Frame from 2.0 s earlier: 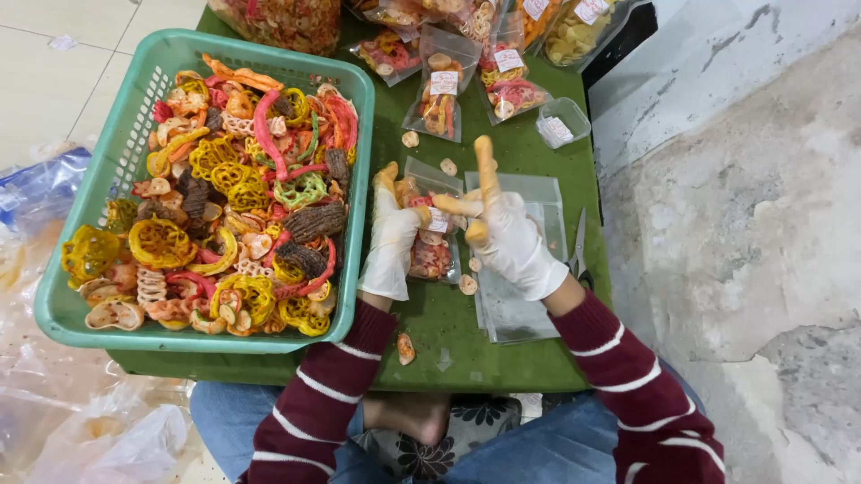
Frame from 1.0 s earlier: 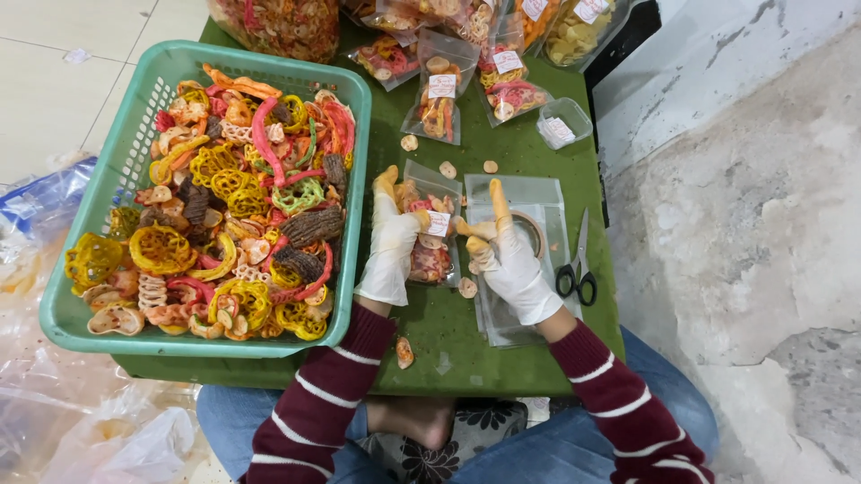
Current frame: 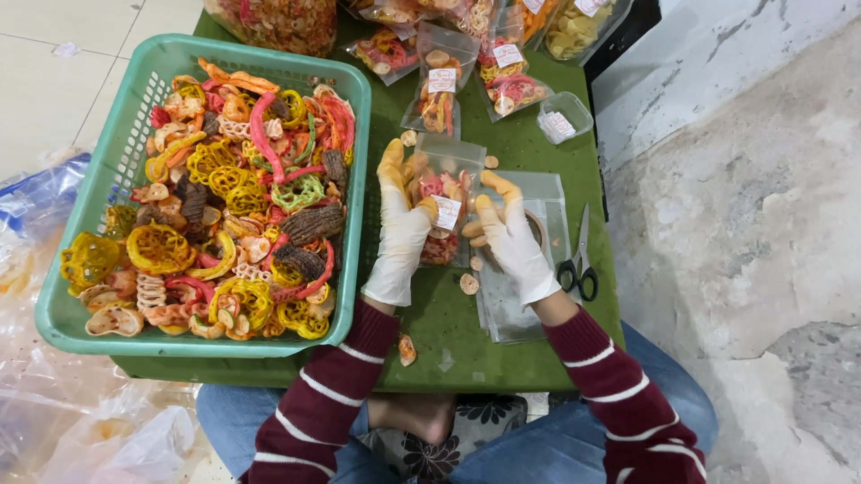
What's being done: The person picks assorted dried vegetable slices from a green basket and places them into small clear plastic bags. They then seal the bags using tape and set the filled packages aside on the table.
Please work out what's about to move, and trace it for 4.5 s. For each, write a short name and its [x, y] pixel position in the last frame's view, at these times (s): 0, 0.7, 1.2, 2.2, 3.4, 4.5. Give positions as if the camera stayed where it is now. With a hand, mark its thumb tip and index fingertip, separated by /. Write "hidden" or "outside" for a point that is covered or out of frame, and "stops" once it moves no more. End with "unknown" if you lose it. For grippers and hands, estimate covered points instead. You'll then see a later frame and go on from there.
small white paper label: [445, 212] [439, 209] [443, 209] [445, 207] [448, 208] [432, 200]
right hand: [482, 199]/[486, 179] [481, 205]/[465, 205] [462, 212]/[458, 215] [503, 192]/[484, 193] [458, 208]/[492, 162] [442, 198]/[474, 149]

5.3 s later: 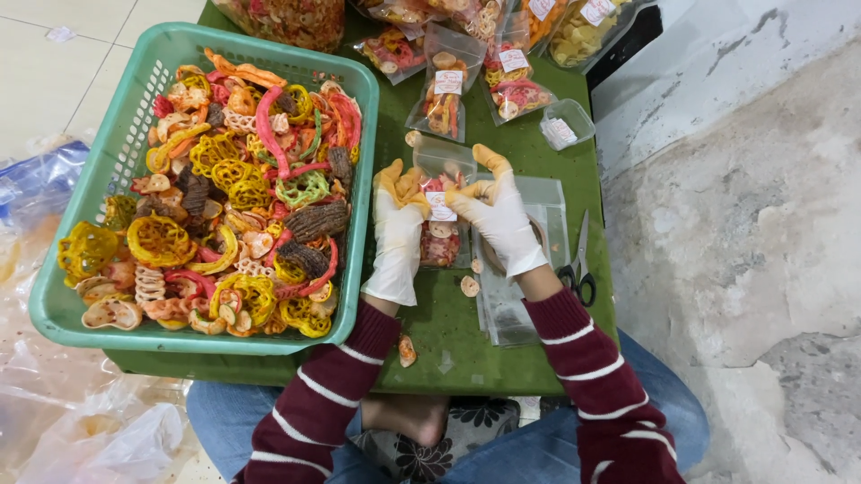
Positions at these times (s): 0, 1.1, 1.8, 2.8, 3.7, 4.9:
clear bag filled with red snacks: [443, 203] [446, 208] [446, 211] [449, 193] [455, 191] [422, 140]
small white paper label: [441, 206] [452, 207] [450, 208] [446, 198] [458, 187] [417, 129]
left hand: [430, 205]/[396, 161] [437, 193]/[418, 168] [436, 197]/[424, 175] [428, 191]/[416, 167] [384, 166]/[396, 158] [436, 184]/[393, 149]
right hand: [444, 199]/[476, 154] [460, 200]/[478, 164] [504, 176]/[537, 125] [452, 196]/[488, 159] [464, 186]/[489, 166] [420, 170]/[446, 124]

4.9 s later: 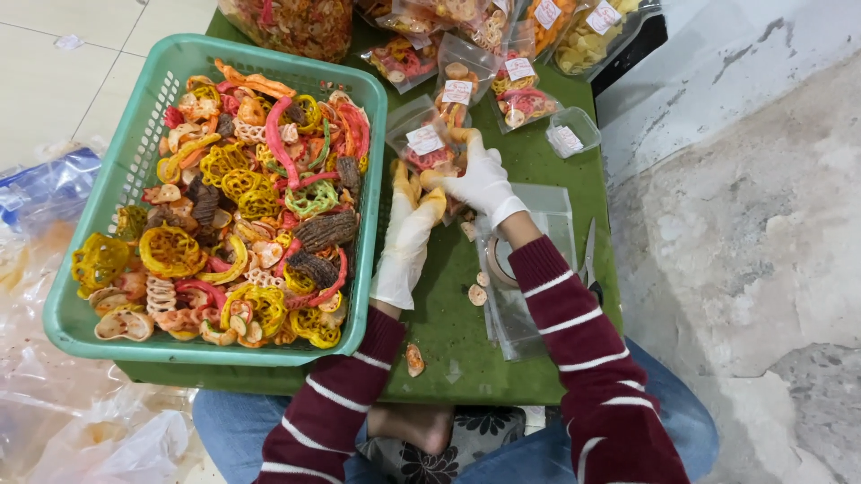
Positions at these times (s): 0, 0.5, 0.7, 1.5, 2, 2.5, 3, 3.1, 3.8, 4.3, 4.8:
clear bag filled with red snacks: [428, 151] [430, 166] [435, 161] [521, 76] [523, 71] [524, 70] [521, 89] stops
small white paper label: [424, 140] [418, 138] [430, 134] [497, 89] [491, 97] [501, 139] [513, 189] [509, 221] [506, 261] [482, 224] [473, 212]
left hand: [442, 195]/[400, 160] [434, 183]/[405, 155] [439, 187]/[412, 147] [441, 195]/[421, 168] [439, 193]/[419, 168] [439, 193]/[421, 167] [482, 209]/[466, 170] [495, 228]/[492, 198] [489, 252]/[487, 256] [468, 220]/[471, 221] [458, 212]/[462, 208]
right hand: [426, 180]/[452, 135] [437, 155]/[442, 159] [440, 166]/[446, 160] [501, 98]/[532, 101] [487, 106]/[516, 76] [489, 96]/[497, 107] [509, 173]/[517, 175] [511, 203]/[515, 202] [512, 238]/[514, 239] [524, 245]/[520, 250] [561, 227]/[566, 202]

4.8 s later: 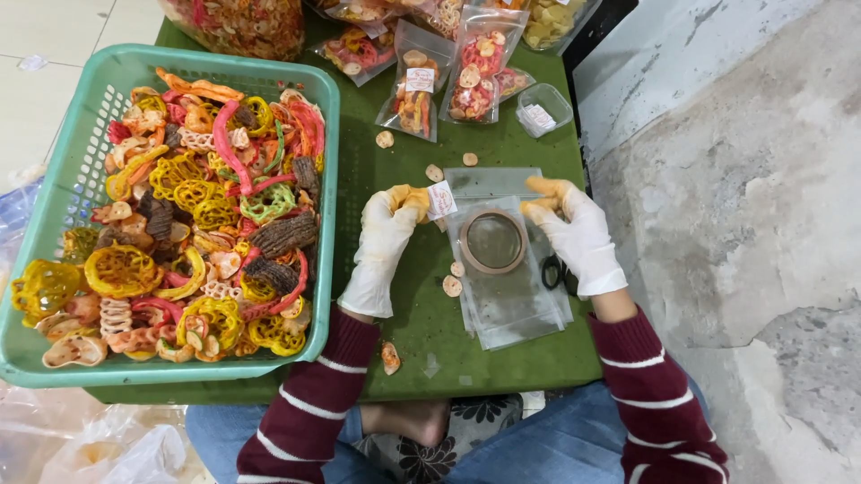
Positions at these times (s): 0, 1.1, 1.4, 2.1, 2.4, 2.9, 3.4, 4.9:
small white paper label: [440, 200] [525, 218] [530, 220] [541, 227] stops
roll of tape: [492, 241] [492, 241] [491, 242] [526, 228] [536, 222] stops
empty clear zip bag: hidden hidden [501, 250] [499, 247] [444, 233] [428, 214] [421, 116] [396, 145]
left hand: [426, 201]/[431, 196] [416, 193]/[424, 188] [433, 206]/[433, 194] [461, 226]/[452, 207] [405, 179]/[408, 166] [416, 163]/[409, 145] [421, 180]/[422, 176] [434, 182]/[426, 197]
right hand: [528, 208]/[532, 182] [535, 207]/[533, 200] [496, 228]/[497, 206] [539, 209]/[547, 205] [538, 200]/[557, 175] [454, 162]/[458, 151] [437, 171]/[437, 153] [441, 180]/[438, 163]

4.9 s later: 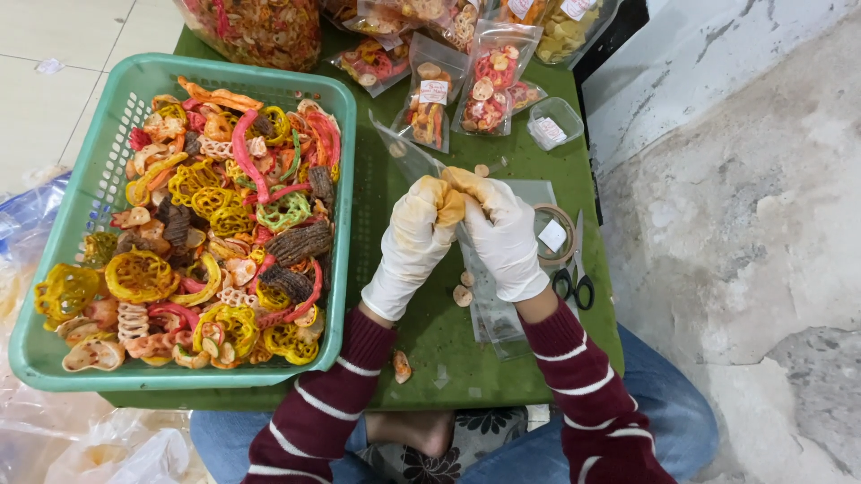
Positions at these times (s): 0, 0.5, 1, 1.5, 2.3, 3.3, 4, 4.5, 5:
empty clear zip bag: [414, 159] [413, 156] [416, 157] [412, 147] [457, 123] [410, 138] [406, 141] [421, 133] [452, 119]
left hand: [452, 195]/[443, 210] [448, 203]/[441, 207] [448, 210]/[451, 212] [449, 223]/[445, 203] [439, 196]/[431, 207] [443, 202]/[438, 210] [434, 205]/[434, 205] [450, 211]/[454, 216] [467, 226]/[459, 222]
right hand: [458, 193]/[455, 177] [460, 206]/[453, 181] [461, 205]/[455, 182] [465, 198]/[461, 185] [491, 169]/[513, 188] [468, 187]/[462, 166] [464, 193]/[449, 176] [508, 180]/[445, 163] [486, 216]/[460, 148]

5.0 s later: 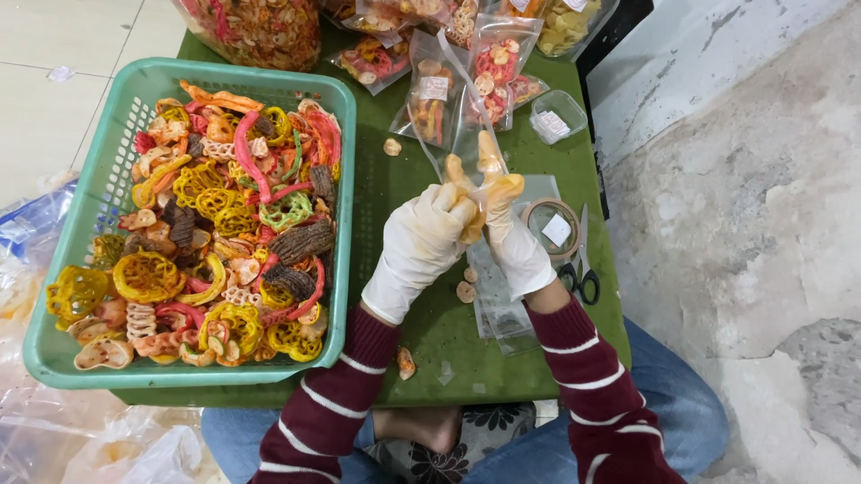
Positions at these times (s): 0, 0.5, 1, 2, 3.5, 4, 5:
empty clear zip bag: [451, 114] [432, 129] [409, 158] [425, 164] [486, 187] [475, 200] [422, 196]
left hand: [468, 222]/[460, 218] [436, 170]/[412, 171] [440, 179]/[399, 163] [437, 171]/[426, 169] [445, 187]/[450, 178] [443, 194]/[451, 185] [276, 220]/[279, 178]
right hand: [485, 212]/[459, 144] [429, 257]/[456, 157] [420, 264]/[415, 205] [458, 199]/[473, 170] [532, 180]/[529, 179] [493, 190]/[498, 196] [447, 170]/[461, 172]

